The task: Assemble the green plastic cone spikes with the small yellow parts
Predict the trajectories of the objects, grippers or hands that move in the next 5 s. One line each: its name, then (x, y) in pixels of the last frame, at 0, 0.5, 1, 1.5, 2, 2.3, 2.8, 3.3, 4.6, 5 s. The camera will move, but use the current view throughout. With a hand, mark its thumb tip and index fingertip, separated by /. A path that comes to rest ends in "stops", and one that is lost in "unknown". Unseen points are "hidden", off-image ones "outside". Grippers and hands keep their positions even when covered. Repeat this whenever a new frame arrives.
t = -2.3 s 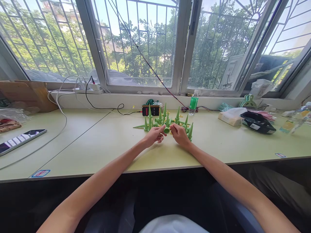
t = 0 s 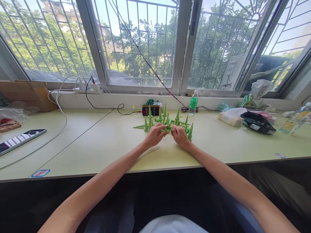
left hand: (169, 132)/(170, 129) (165, 129)/(165, 125) (169, 126)/(166, 133) (168, 132)/(168, 131) (167, 125)/(165, 134) (168, 126)/(167, 136) (170, 131)/(164, 134) (169, 131)/(168, 129) (170, 133)/(168, 132) (168, 129)/(167, 127)

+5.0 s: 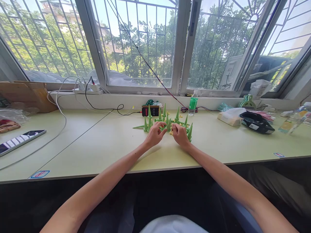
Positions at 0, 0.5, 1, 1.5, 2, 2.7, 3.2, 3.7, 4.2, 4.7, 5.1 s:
green plastic cone spike with yellow fitting: (169, 126) (168, 129) (168, 131) (168, 131) (168, 128) (167, 131) (168, 129) (169, 127) (170, 131) (168, 133) (167, 130)
left hand: (167, 129)/(167, 127) (167, 125)/(168, 137) (169, 130)/(166, 137) (170, 133)/(168, 133) (169, 131)/(166, 127) (168, 127)/(168, 134) (169, 134)/(169, 131) (167, 126)/(165, 129) (169, 128)/(168, 135) (171, 134)/(168, 130) (168, 133)/(170, 129)

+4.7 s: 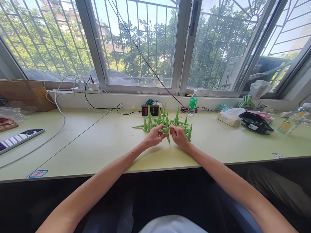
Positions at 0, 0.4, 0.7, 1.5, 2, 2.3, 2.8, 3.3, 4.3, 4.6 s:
green plastic cone spike with yellow fitting: (168, 133) (166, 130) (167, 127) (167, 128) (168, 126) (169, 127) (168, 130) (168, 132) (168, 126) (165, 129)
left hand: (171, 134)/(168, 130) (168, 133)/(169, 129) (168, 130)/(166, 126) (170, 132)/(166, 133) (169, 130)/(168, 126) (166, 123)/(166, 133) (167, 126)/(167, 133) (169, 130)/(165, 134) (169, 130)/(166, 131) (165, 123)/(168, 135)

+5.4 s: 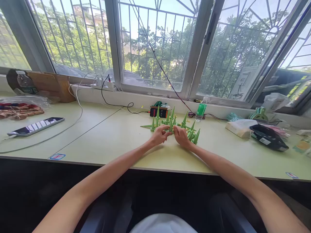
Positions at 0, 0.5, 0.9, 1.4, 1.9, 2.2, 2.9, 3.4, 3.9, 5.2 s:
left hand: (173, 132)/(171, 131) (175, 132)/(171, 127) (171, 124)/(173, 134) (174, 129)/(169, 133) (173, 132)/(173, 128) (174, 131)/(171, 131) (170, 122)/(171, 133) (173, 129)/(170, 133) (174, 134)/(173, 131) (175, 133)/(170, 135)

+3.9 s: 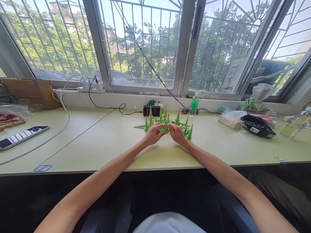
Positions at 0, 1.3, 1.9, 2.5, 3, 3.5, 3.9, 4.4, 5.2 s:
left hand: (167, 132)/(166, 129) (169, 131)/(164, 133) (169, 130)/(165, 128) (166, 124)/(166, 132) (169, 133)/(165, 133) (169, 129)/(164, 128) (165, 123)/(167, 133) (169, 130)/(163, 134) (167, 125)/(165, 131)

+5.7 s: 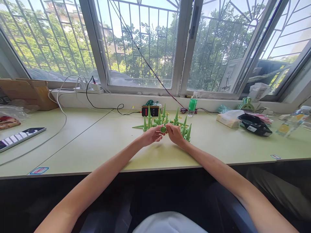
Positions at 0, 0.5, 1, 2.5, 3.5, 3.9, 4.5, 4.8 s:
left hand: (164, 125)/(165, 131) (168, 133)/(165, 132) (164, 123)/(163, 129) (167, 130)/(164, 126) (165, 126)/(165, 133) (168, 133)/(164, 134) (166, 125)/(163, 131) (165, 124)/(166, 134)

